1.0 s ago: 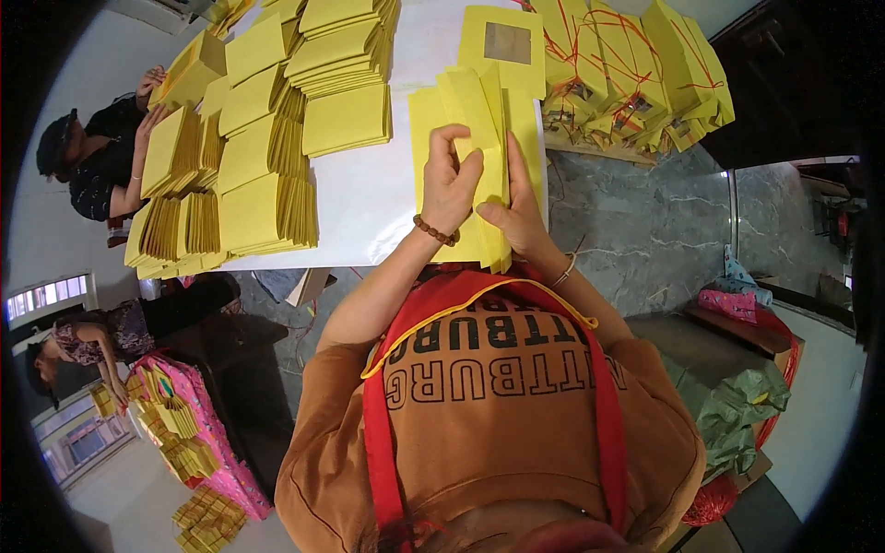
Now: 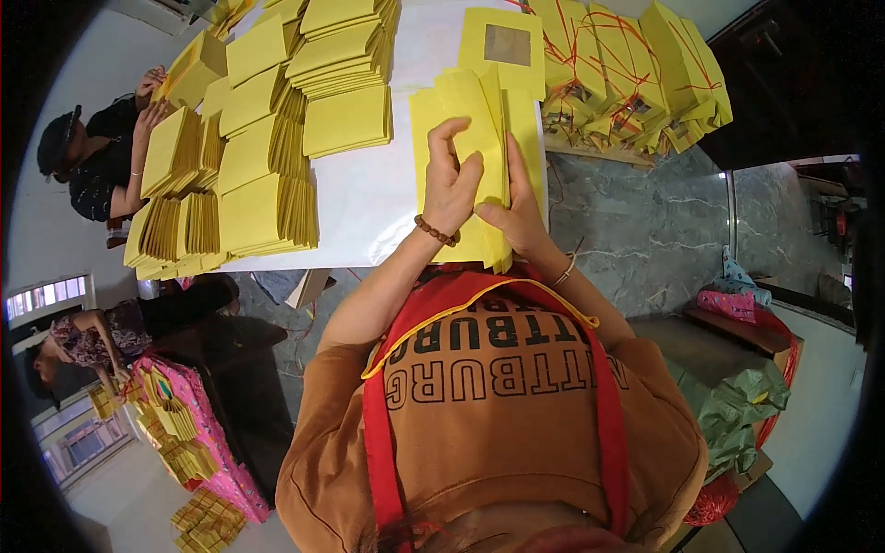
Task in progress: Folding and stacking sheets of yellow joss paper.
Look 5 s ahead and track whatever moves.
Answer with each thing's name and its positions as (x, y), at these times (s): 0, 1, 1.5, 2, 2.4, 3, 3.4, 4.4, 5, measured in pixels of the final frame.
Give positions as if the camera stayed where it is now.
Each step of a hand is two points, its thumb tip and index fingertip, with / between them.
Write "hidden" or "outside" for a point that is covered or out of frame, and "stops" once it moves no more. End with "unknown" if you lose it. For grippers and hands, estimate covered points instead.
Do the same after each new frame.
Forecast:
left hand: (473, 146)/(471, 128) (484, 156)/(481, 152) (501, 161)/(491, 132) (495, 155)/(489, 134) (483, 157)/(481, 149) (504, 159)/(493, 132) (489, 153)/(486, 146) (478, 135)/(445, 84) (407, 136)/(401, 101)
right hand: (474, 206)/(501, 135) (471, 208)/(506, 133) (470, 212)/(504, 134) (474, 208)/(504, 134) (474, 209)/(506, 133) (472, 211)/(508, 133) (475, 207)/(506, 132) (523, 185)/(514, 148) (579, 174)/(578, 106)

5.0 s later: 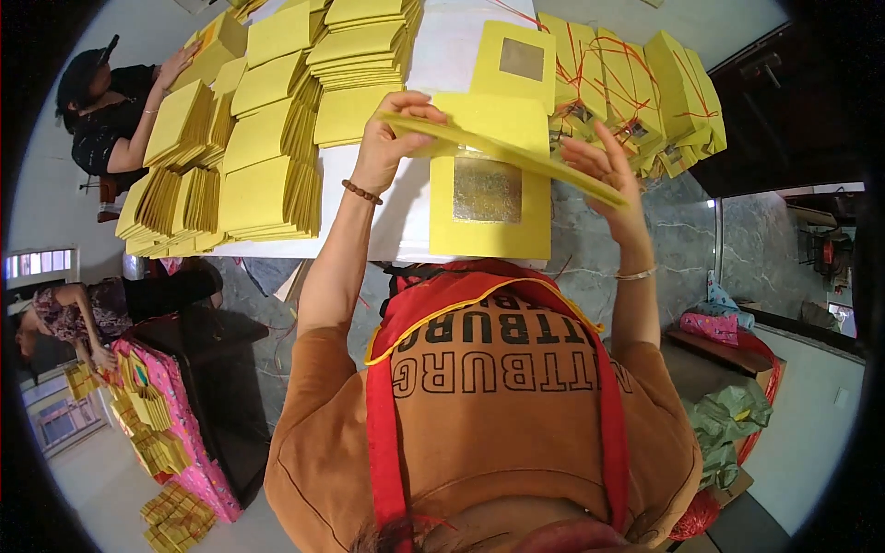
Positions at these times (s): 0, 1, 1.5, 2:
sheaf of yellow joss paper with silver foil: (501, 152) (512, 114) (517, 95) (517, 104)
left hand: (429, 131)/(426, 98) (430, 106)/(434, 89) (412, 86)/(390, 58) (479, 156)/(506, 126)
right hand: (588, 180)/(590, 120) (567, 133)/(562, 128) (579, 110)/(566, 100) (565, 149)/(563, 130)

